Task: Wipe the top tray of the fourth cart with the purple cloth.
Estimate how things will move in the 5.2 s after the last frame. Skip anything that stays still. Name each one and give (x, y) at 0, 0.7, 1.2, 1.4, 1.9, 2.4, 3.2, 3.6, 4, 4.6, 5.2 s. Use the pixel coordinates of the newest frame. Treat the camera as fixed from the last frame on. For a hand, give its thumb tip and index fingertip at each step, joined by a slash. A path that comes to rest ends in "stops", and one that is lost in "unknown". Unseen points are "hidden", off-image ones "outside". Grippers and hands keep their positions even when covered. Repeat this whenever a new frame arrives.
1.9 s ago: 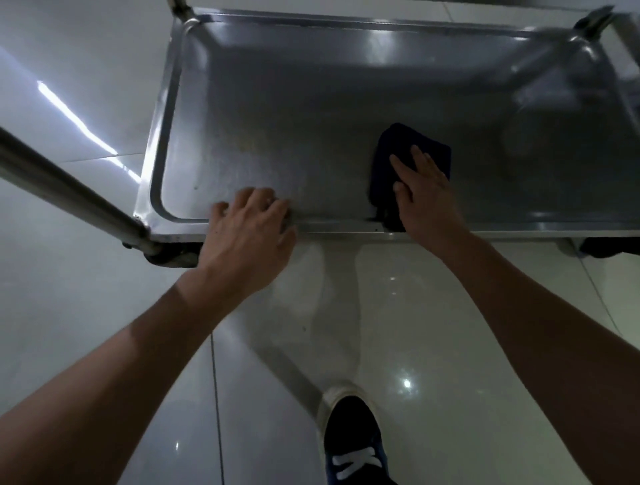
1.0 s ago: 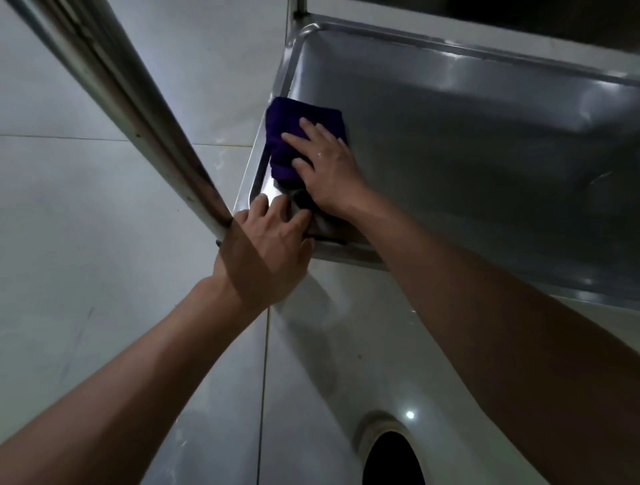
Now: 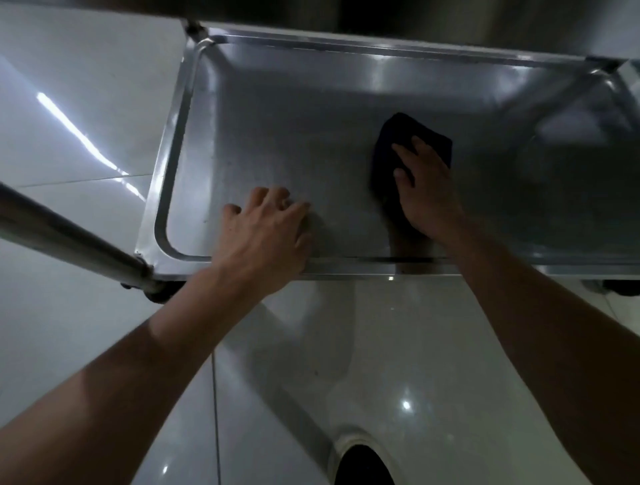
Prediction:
purple cloth: (410, 160) (228, 135) (383, 208) (402, 241) (381, 241) (444, 240) outside (602, 200) (420, 186) (537, 181) outside
left hand: (311, 234)/(308, 201) (234, 241)/(232, 217) (348, 305)/(351, 262) (348, 317)/(353, 268) (342, 322)/(343, 258) (383, 312)/(373, 264) (620, 282)/(600, 259) (526, 249)/(515, 227) (404, 249)/(396, 234) (506, 234)/(491, 223) (583, 230)/(573, 218)
right hand: (400, 168)/(396, 143) (221, 146)/(207, 121) (378, 222)/(368, 194) (398, 257)/(384, 228) (379, 260)/(362, 228) (439, 255)/(428, 226) outside (591, 208)/(588, 182) (415, 201)/(398, 169) (537, 191)/(524, 163) outside/(638, 155)

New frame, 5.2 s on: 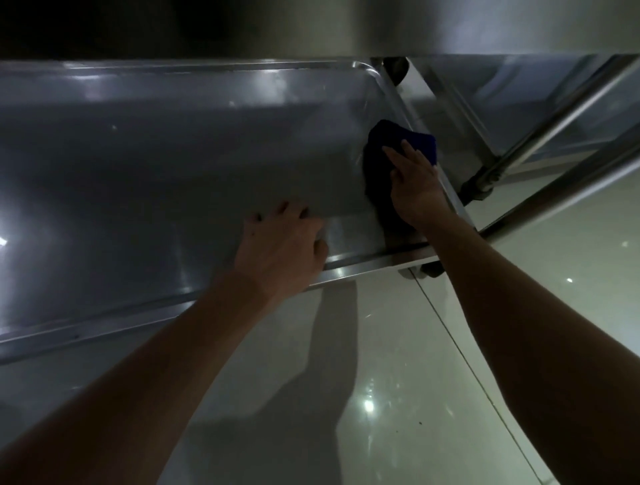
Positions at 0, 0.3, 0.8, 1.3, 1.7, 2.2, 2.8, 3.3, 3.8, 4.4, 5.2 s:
purple cloth: (399, 163) (319, 156) (87, 195) (204, 150) (382, 132) (418, 174) (310, 263) (100, 305) hidden hidden hidden
left hand: (319, 237)/(319, 224) (220, 241)/(217, 226) (48, 298)/(64, 268) (166, 260)/(168, 238) (303, 231)/(298, 218) (312, 237)/(309, 215) (202, 347)/(204, 302) outside unknown
right hand: (395, 170)/(388, 145) (313, 166)/(303, 141) (84, 207)/(58, 186) (201, 159)/(185, 137) (378, 140)/(373, 119) (415, 182)/(409, 156) (294, 280)/(300, 246) (82, 357)/(78, 303) unknown

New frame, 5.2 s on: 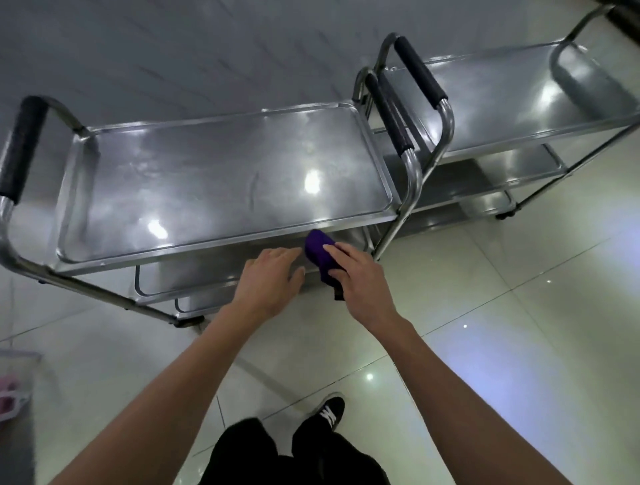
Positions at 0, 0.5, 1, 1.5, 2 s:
purple cloth: (324, 256) (353, 191) (378, 115) (393, 80) (389, 104)
left hand: (301, 267)/(299, 245) (341, 195)/(343, 185) (370, 116)/(372, 106) (383, 84)/(380, 77) (373, 106)/(368, 91)
right hand: (335, 271)/(328, 247) (361, 202)/(356, 184) (387, 124)/(381, 108) (404, 90)/(397, 75) (389, 120)/(384, 101)

